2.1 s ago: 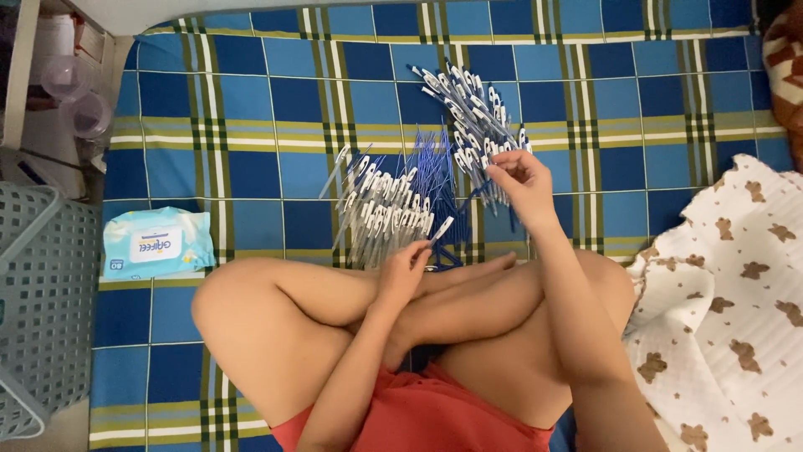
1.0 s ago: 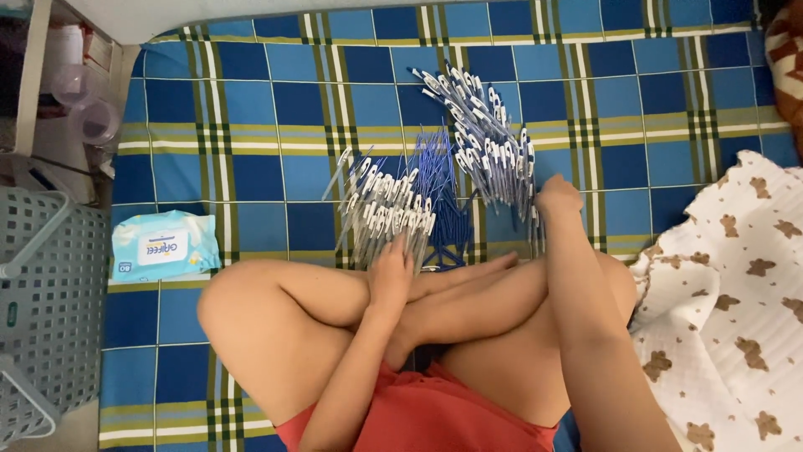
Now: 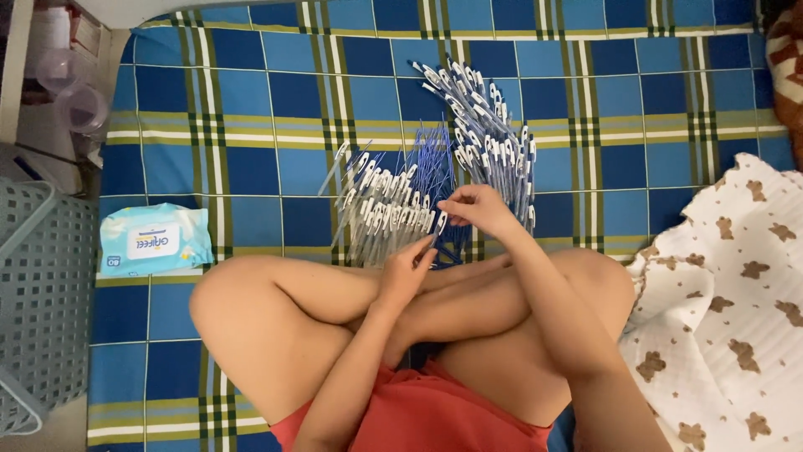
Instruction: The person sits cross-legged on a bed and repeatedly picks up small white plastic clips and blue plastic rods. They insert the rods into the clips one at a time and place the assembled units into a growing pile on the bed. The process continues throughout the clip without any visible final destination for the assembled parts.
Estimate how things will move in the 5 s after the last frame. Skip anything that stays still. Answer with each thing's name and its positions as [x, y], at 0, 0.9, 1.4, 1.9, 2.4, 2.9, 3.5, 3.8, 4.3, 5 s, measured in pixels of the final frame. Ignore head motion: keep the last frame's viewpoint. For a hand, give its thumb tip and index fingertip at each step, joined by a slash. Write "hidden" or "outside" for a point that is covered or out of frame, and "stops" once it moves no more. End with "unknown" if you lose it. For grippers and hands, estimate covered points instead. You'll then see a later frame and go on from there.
clear pen barrel with white clip: [438, 234] [433, 219] [441, 214] [436, 233] hidden hidden hidden hidden hidden hidden
clear pen barrel with white clip: [531, 226] [531, 226] [531, 226] [529, 220] [436, 231] [439, 231] [433, 225] [434, 205] [435, 210] hidden
clear pen barrel with white clip: hidden hidden hidden hidden hidden hidden hidden hidden [524, 216] [462, 206]
blue pen refill: [443, 211] [452, 225] hidden hidden hidden hidden hidden hidden hidden hidden
blue pen refill: hidden hidden hidden hidden [447, 211] [468, 193] [455, 222] hidden hidden hidden
left hand: [435, 247]/[435, 235] [435, 231]/[436, 209] [446, 222]/[443, 199] [418, 245]/[409, 220] [435, 243]/[430, 234] [437, 242]/[435, 235] [435, 233]/[438, 236] [439, 210]/[447, 224] [429, 217]/[430, 223] [436, 244]/[430, 227]
right hand: [440, 205]/[444, 207] [455, 216]/[454, 213] [539, 203]/[547, 200] [530, 206]/[537, 218] [444, 203]/[442, 207] [482, 174]/[468, 164] [460, 220]/[456, 217] [515, 190]/[519, 189] [521, 210]/[535, 213] [462, 209]/[460, 209]

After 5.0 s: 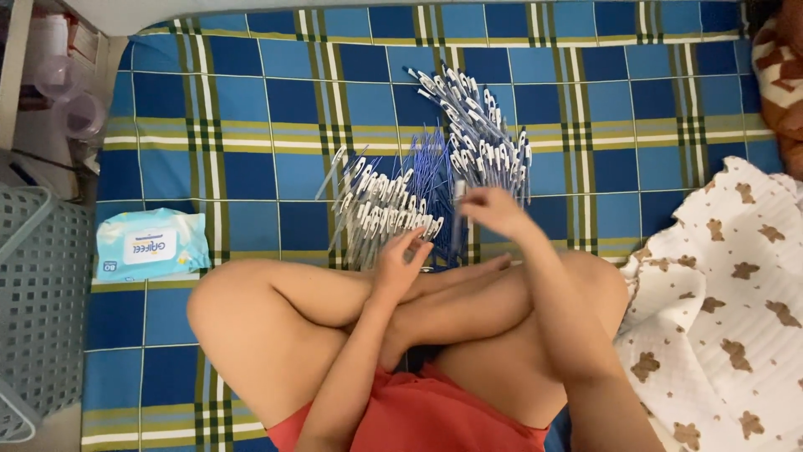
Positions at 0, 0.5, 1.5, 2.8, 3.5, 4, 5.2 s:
clear pen barrel with white clip: [458, 208] [431, 235] [430, 215] hidden hidden hidden hidden
blue pen refill: hidden [441, 212] [450, 230] hidden hidden hidden hidden
blue pen refill: hidden hidden hidden hidden [425, 210] [446, 198] hidden
left hand: [433, 245]/[427, 229] [437, 251]/[429, 232] [437, 224]/[432, 207] [414, 238]/[407, 241] [419, 242]/[417, 233] [420, 238]/[421, 235] [394, 224]/[387, 212]
right hand: [458, 211]/[457, 211] [434, 205]/[435, 206] [448, 223]/[449, 223] [410, 256]/[411, 250] [434, 204]/[424, 205] [459, 178]/[450, 178] [513, 206]/[541, 184]

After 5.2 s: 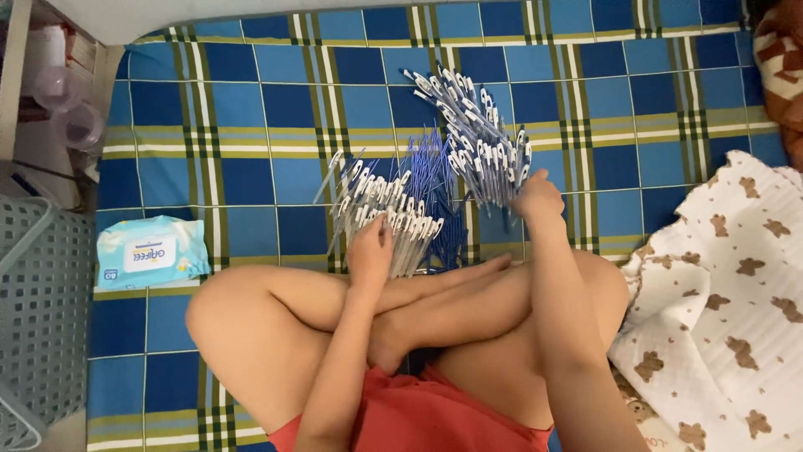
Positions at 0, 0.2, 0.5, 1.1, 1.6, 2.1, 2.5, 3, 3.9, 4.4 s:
clear pen barrel with white clip: [519, 191] [483, 197] [401, 233] [411, 241] [412, 251] [410, 252] [406, 252] [407, 256] hidden hidden
clear pen barrel with white clip: hidden hidden hidden hidden hidden hidden hidden hidden [522, 167] [420, 209]
blue pen refill: hidden hidden hidden [419, 213] [420, 211] [423, 212] [422, 209] [447, 199] hidden hidden
left hand: [392, 227]/[385, 215] [386, 227]/[380, 215] [405, 228]/[405, 231] [416, 241]/[419, 234] [416, 238]/[426, 236] [413, 233]/[426, 231] [413, 231]/[423, 230] [414, 233]/[423, 240] [392, 222]/[387, 214] [405, 221]/[400, 214]
right hand: [513, 206]/[541, 184] [471, 224]/[488, 185] [411, 261]/[402, 222] [424, 207]/[416, 206] [432, 201]/[421, 202] [422, 199]/[420, 207] [425, 196]/[420, 200] [457, 177]/[450, 176] [520, 184]/[534, 179] [434, 238]/[425, 225]

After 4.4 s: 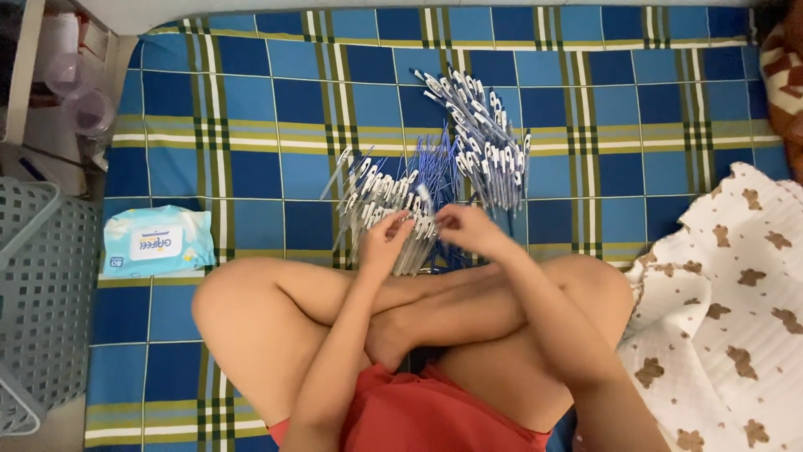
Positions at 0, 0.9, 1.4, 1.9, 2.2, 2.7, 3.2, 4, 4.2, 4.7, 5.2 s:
clear pen barrel with white clip: [429, 210] [423, 242] [427, 252] [429, 203] [429, 202] hidden hidden hidden hidden hidden hidden
clear pen barrel with white clip: hidden hidden [525, 157] [525, 157] [525, 157] [522, 158] [398, 229] [419, 233] [418, 238] [423, 193] [421, 195]
blue pen refill: hidden [432, 209] [461, 196] [458, 230] hidden hidden hidden hidden hidden hidden hidden
blue pen refill: hidden hidden hidden hidden hidden hidden hidden [432, 204] [444, 198] [464, 224] hidden
left hand: [415, 221]/[409, 214] [430, 236]/[432, 235] [432, 239]/[438, 241] [438, 195]/[427, 187] [436, 194]/[424, 186] [396, 226]/[386, 213] [408, 220]/[406, 209] [418, 231]/[418, 227] [418, 233]/[421, 231] [426, 185]/[424, 183] [423, 188]/[420, 185]
right hand: [442, 239]/[433, 225] [437, 197]/[429, 197] [471, 166]/[463, 174] [456, 226]/[461, 227] [521, 185]/[529, 182] [521, 181]/[523, 179] [408, 262]/[404, 251] [439, 195]/[430, 193] [458, 180]/[449, 179] [466, 221]/[469, 225] [506, 198]/[519, 205]

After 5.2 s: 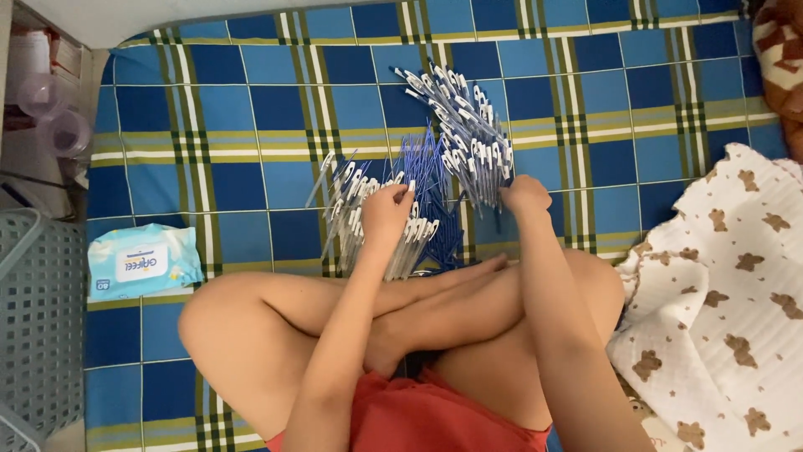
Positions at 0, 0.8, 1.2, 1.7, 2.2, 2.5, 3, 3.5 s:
clear pen barrel with white clip: [508, 180] [401, 231] [405, 241] [407, 240] [409, 244] [397, 223] [413, 190] hidden
blue pen refill: hidden hidden [414, 219] [419, 218] [430, 205] [440, 233] hidden hidden
left hand: [411, 191]/[408, 188] [402, 227]/[392, 222] [410, 238]/[408, 239] [415, 246]/[408, 226] [414, 243]/[414, 236] [406, 223]/[404, 211] [421, 181]/[416, 178] [362, 222]/[354, 213]
right hand: [499, 194]/[513, 199] [404, 257]/[406, 249] [411, 218]/[414, 214] [415, 215]/[418, 213] [442, 189]/[432, 188] [443, 225]/[439, 225] [503, 198]/[509, 200] [501, 225]/[508, 233]

